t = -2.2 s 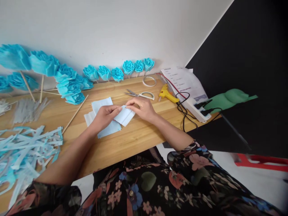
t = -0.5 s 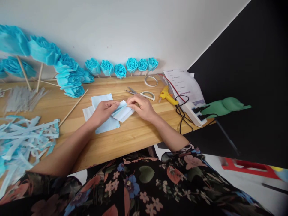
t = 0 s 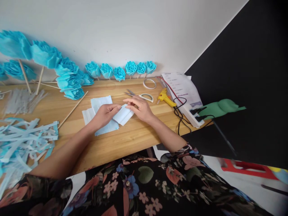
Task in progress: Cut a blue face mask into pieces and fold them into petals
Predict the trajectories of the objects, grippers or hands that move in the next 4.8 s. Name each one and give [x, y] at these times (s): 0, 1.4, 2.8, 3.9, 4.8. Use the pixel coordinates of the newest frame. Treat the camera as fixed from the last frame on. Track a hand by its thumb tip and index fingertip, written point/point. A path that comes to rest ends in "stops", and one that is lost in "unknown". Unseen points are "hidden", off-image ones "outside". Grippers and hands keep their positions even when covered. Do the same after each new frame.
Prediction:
folded pale blue mask piece: [123, 115] [122, 116] [125, 110] [127, 115] [129, 108]
pleated blue and white mask piece: [87, 115] [87, 115] hidden [117, 102] [139, 90]
left hand: [122, 107]/[119, 115] [122, 108]/[120, 112] [111, 95]/[111, 84] [107, 98]/[103, 101] [127, 116]/[131, 112]
right hand: [126, 106]/[123, 103] [125, 109]/[125, 109] [131, 109]/[126, 94] [130, 100]/[122, 97] [140, 87]/[138, 86]

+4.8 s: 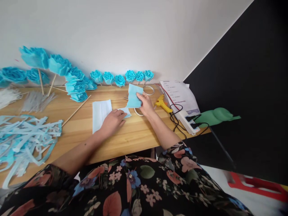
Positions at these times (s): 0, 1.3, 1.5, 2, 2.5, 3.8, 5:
folded pale blue mask piece: [126, 112] [120, 119] stops
pleated blue and white mask piece: [135, 96] [127, 101] [122, 104] [116, 110] [120, 111] [121, 109] [123, 108]
left hand: [124, 119]/[128, 116] [114, 106]/[113, 114] [122, 111]/[121, 108] [116, 107]/[117, 107] [112, 103]/[118, 104] [120, 109]/[115, 116] [120, 109]/[118, 113]
right hand: [136, 93]/[135, 92] [131, 99]/[129, 99] [127, 102]/[124, 103] [127, 106]/[120, 107] [123, 107]/[121, 100] [123, 107]/[122, 101] [123, 107]/[124, 106]

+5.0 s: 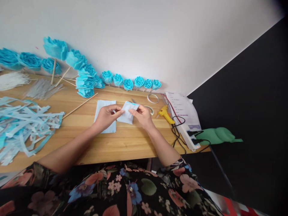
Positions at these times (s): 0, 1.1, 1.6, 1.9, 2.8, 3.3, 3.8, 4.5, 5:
pleated blue and white mask piece: [130, 110] [124, 112] [125, 110] [125, 110] [130, 111] [128, 111] [124, 108] [121, 110] [119, 108]
left hand: [126, 111]/[123, 115] [122, 108]/[118, 116] [123, 108]/[120, 111] [123, 107]/[120, 110] [126, 112]/[123, 117] [125, 111]/[123, 115] [122, 106]/[119, 108] [125, 111]/[122, 112] [123, 109]/[120, 111]
right hand: [129, 110]/[129, 108] [128, 110]/[129, 109] [129, 110]/[131, 112] [128, 110]/[132, 112] [129, 110]/[130, 111] [126, 112]/[127, 112] [127, 112]/[127, 101] [126, 112]/[126, 102] [126, 114]/[124, 104]

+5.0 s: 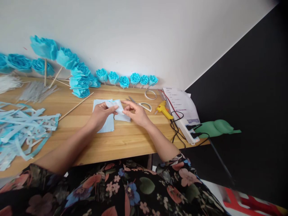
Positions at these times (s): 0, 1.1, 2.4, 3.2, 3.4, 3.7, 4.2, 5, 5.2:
pleated blue and white mask piece: [115, 106] [116, 109] [111, 101] [108, 99] [98, 92] [89, 88] [89, 91] [99, 96] [99, 96]
white-handled scissors: [141, 104] [141, 104] [137, 107] [139, 107] [144, 101] [125, 98] [112, 111] [113, 110] [111, 108]
left hand: [119, 107]/[117, 109] [121, 110]/[118, 114] [115, 101]/[113, 103] [111, 99]/[109, 98] [100, 89]/[98, 89] [90, 86]/[90, 83] [90, 88]/[90, 89] [103, 94]/[100, 95] [102, 94]/[99, 95]
right hand: [123, 112]/[120, 103] [120, 113]/[126, 116] [142, 107]/[142, 103] [140, 110]/[140, 104] [137, 104]/[138, 96] [129, 95]/[113, 100] [120, 108]/[106, 112] [120, 106]/[105, 110] [121, 105]/[104, 108]

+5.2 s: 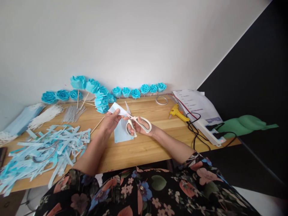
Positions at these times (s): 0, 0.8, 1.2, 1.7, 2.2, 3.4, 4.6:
pleated blue and white mask piece: [119, 110] [118, 111] [118, 111] [113, 109] [120, 113] [115, 111] [122, 114]
left hand: [121, 108]/[119, 110] [122, 108]/[120, 110] [121, 108]/[119, 109] [116, 106]/[114, 108] [124, 113]/[125, 114] [118, 107]/[119, 110] [125, 113]/[126, 116]
right hand: [139, 116]/[124, 120] [135, 117]/[125, 124] [133, 119]/[125, 124] [135, 120]/[125, 123] [136, 118]/[124, 119] [133, 121]/[123, 116] [133, 121]/[128, 110]

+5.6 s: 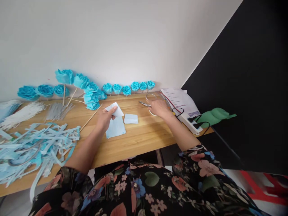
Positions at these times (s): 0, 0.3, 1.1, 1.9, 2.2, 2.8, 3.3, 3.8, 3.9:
pleated blue and white mask piece: [115, 110] [115, 111] [121, 111] [121, 113] [121, 111] [122, 107] [121, 110] [120, 107] [119, 108]
left hand: [118, 106]/[115, 112] [120, 108]/[117, 112] [121, 108]/[120, 115] [121, 109]/[121, 115] [123, 110]/[119, 117] [120, 109]/[118, 115] [122, 109]/[121, 114] [117, 105]/[121, 109] [118, 106]/[120, 109]
right hand: [148, 107]/[146, 103] [117, 116]/[122, 113] [132, 104]/[131, 108] [128, 111]/[121, 111] unknown

